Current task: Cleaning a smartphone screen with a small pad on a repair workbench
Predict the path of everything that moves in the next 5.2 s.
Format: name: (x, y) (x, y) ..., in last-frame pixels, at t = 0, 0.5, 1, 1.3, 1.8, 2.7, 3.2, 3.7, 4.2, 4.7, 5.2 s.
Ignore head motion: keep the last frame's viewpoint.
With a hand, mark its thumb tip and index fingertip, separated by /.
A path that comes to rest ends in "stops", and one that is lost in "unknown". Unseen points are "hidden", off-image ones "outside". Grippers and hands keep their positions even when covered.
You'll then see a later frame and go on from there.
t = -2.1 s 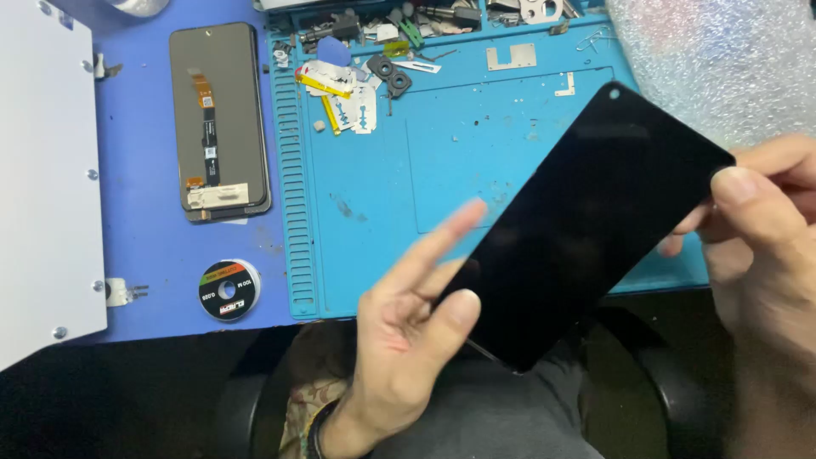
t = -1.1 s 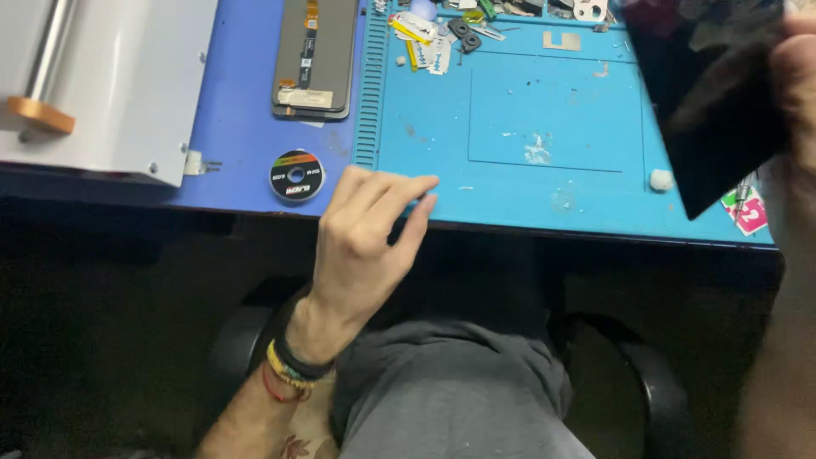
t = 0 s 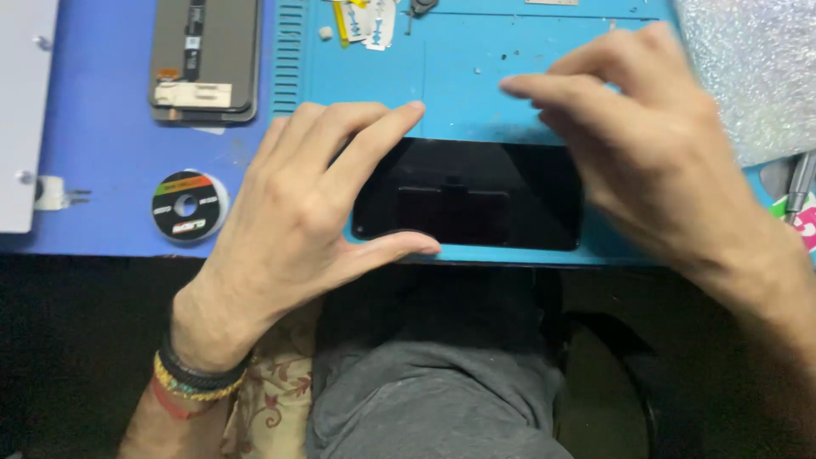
black smartphone screen: (468, 194) (483, 160) (494, 154) (499, 149) (485, 147) (476, 148) (478, 149) (482, 145) (482, 155) (479, 145) (479, 148)
small white cleaning wad: (683, 188) (683, 188) (683, 188) (703, 184) (639, 175) (584, 150) (586, 155) (581, 149) (636, 160) (583, 143) (589, 148)
left hand: (444, 253)/(411, 108) (461, 201)/(439, 94) (465, 218)/(435, 87) (537, 237)/(524, 161) (565, 184)/(565, 166) (547, 183)/(558, 161) (541, 177)/(552, 164) (541, 176)/(556, 163) (560, 179)/(556, 167) (540, 173)/(554, 160) (545, 177)/(555, 164)

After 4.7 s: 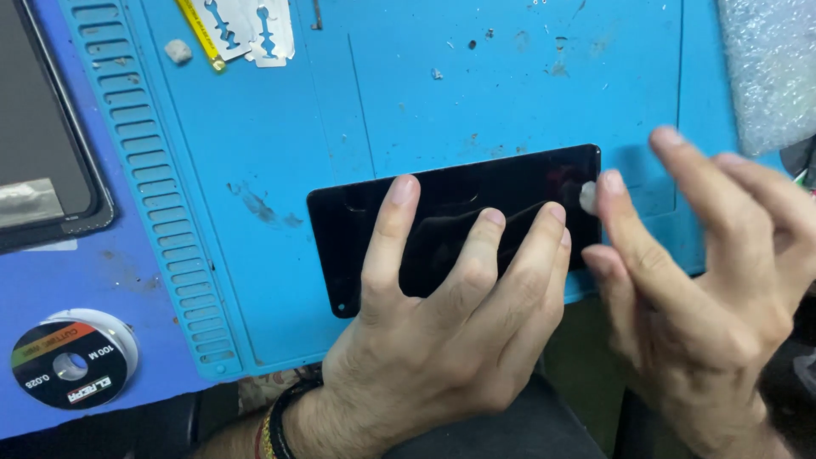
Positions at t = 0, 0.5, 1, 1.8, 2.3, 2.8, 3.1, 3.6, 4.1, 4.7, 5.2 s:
black smartphone screen: (456, 229) (457, 231) (459, 229) (460, 234) (459, 235) (462, 233) (463, 233) (466, 237) (468, 234) (470, 239) (458, 238)
small white cleaning wad: (590, 198) (595, 195) (599, 238) (597, 191) (599, 160) (604, 148) (599, 144) (583, 149) (608, 168) (604, 153) (567, 166)
left hand: (548, 280)/(557, 234) (552, 275)/(559, 238) (561, 269)/(560, 238) (555, 276)/(561, 240) (558, 274)/(555, 243) (560, 271)/(559, 240) (569, 260)/(557, 246) (572, 267)/(559, 251) (574, 262)/(556, 257) (564, 260)/(558, 245) (544, 271)/(541, 246)
right hand: (603, 235)/(601, 176) (607, 227)/(606, 180) (628, 294)/(616, 257) (628, 250)/(606, 179) (653, 215)/(617, 139) (655, 187)/(620, 117) (656, 188)/(610, 119) (642, 181)/(579, 125) (635, 207)/(620, 147) (634, 169)/(607, 147) (651, 191)/(576, 129)

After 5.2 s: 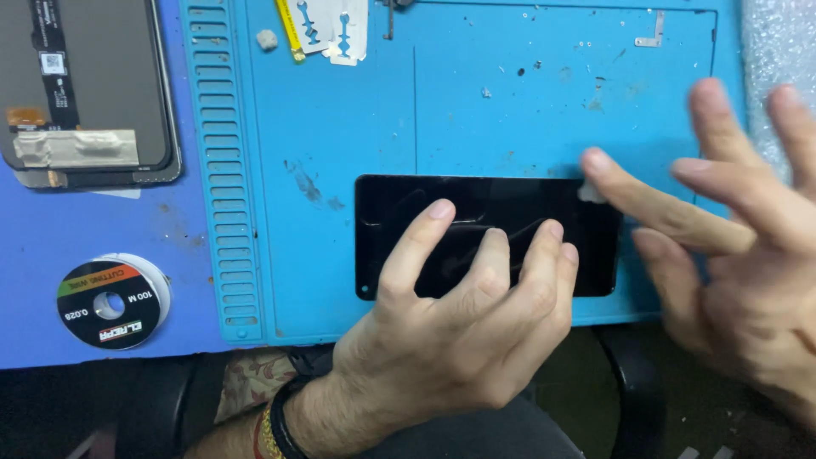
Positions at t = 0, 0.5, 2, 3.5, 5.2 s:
black smartphone screen: (488, 237) (484, 234) (480, 242) (425, 282) (452, 257)
small white cleaning wad: (592, 191) (571, 177) (504, 200) (386, 238) (404, 239)
left hand: (564, 277)/(563, 255) (558, 264)/(552, 253) (542, 297)/(537, 264) (427, 340)/(443, 287) (480, 305)/(474, 260)
right hand: (667, 224)/(605, 159) (634, 226)/(588, 153) (579, 248)/(547, 177) (469, 247)/(426, 198) (464, 303)/(411, 199)

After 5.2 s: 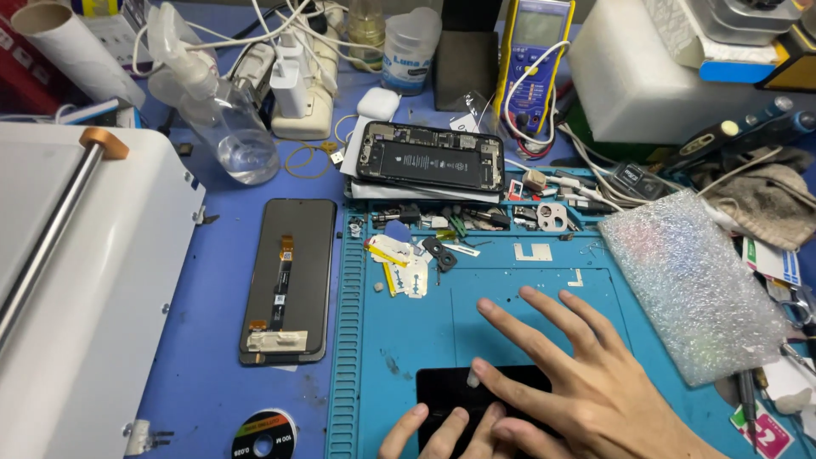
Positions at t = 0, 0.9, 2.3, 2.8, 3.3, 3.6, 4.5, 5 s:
black smartphone screen: (491, 405) (484, 409) (489, 404) (481, 405) (485, 407) (481, 409) (476, 410) (475, 410)
small white cleaning wad: (473, 377) (454, 378) hidden hidden (458, 380) (481, 386) (469, 374) (469, 377)
left hand: (512, 435)/(504, 409) (485, 447)/(491, 419) (495, 428)/(497, 413) (477, 444)/(482, 425) (485, 439)/(492, 414) (482, 445)/(486, 413) stops

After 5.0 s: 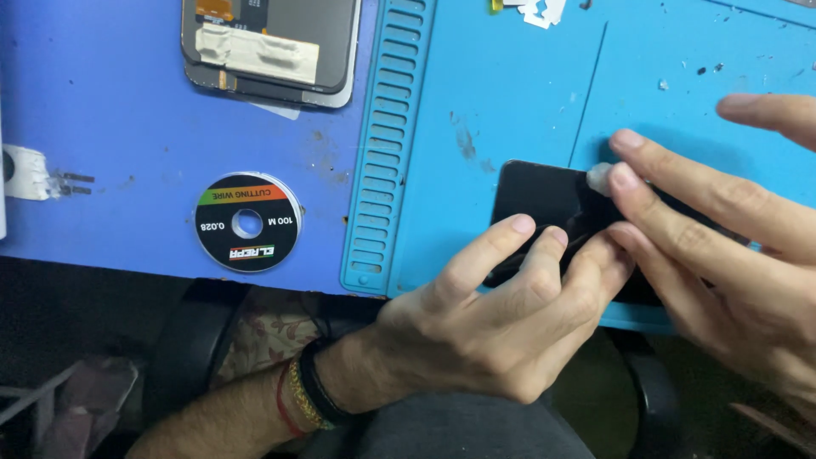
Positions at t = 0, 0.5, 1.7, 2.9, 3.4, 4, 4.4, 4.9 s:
black smartphone screen: (617, 237) (616, 238) (637, 237) (636, 231) (631, 235) (645, 241) stops
small white cleaning wad: (600, 180) hidden (659, 191) (634, 183) (629, 199) (712, 198) (762, 197) (724, 198)
left hand: (613, 296)/(625, 247) (596, 308)/(588, 261) (638, 273)/(645, 253) (629, 284)/(641, 248) (631, 281)/(640, 251) (645, 279)/(649, 260) (647, 270)/(658, 258) (649, 276)/(656, 258)
right hand: (634, 238)/(603, 174) (595, 218)/(564, 191) (707, 219)/(750, 132) (648, 206)/(628, 183) (661, 204)/(626, 195) (700, 235)/(656, 213) (777, 229)/(775, 177) (700, 213)/(661, 184)

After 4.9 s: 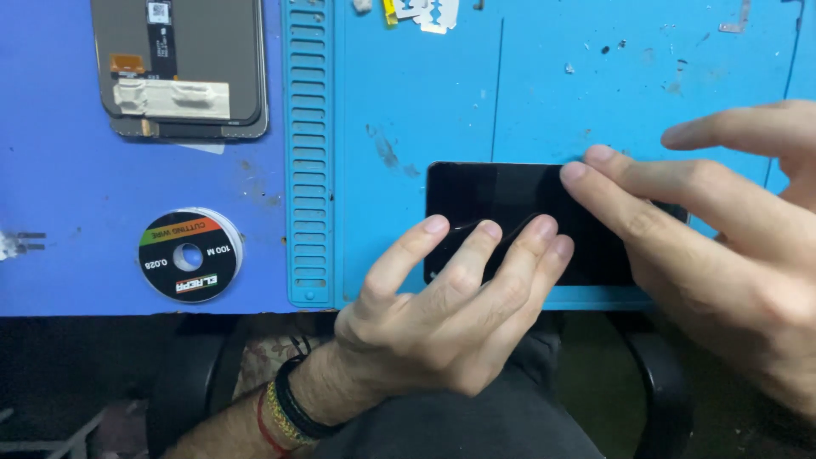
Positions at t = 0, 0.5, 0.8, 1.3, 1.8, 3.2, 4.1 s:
black smartphone screen: (556, 224) (550, 223) (555, 226) (541, 233) (498, 241) (450, 233) (460, 234)
small white cleaning wad: (649, 170) (605, 177) (577, 181) (595, 176) hidden hidden (423, 170)
left hand: (563, 258)/(566, 240) (554, 265)/(562, 241) (558, 262)/(564, 245) (540, 273)/(548, 243) (490, 308)/(506, 264) (462, 307)/(486, 275) (467, 312)/(496, 258)
right hand: (610, 190)/(567, 167) (605, 190)/(563, 177) (609, 183)/(575, 178) (610, 191)/(606, 157) (477, 148)/(445, 171) (408, 155)/(395, 165) (430, 148)/(420, 169)

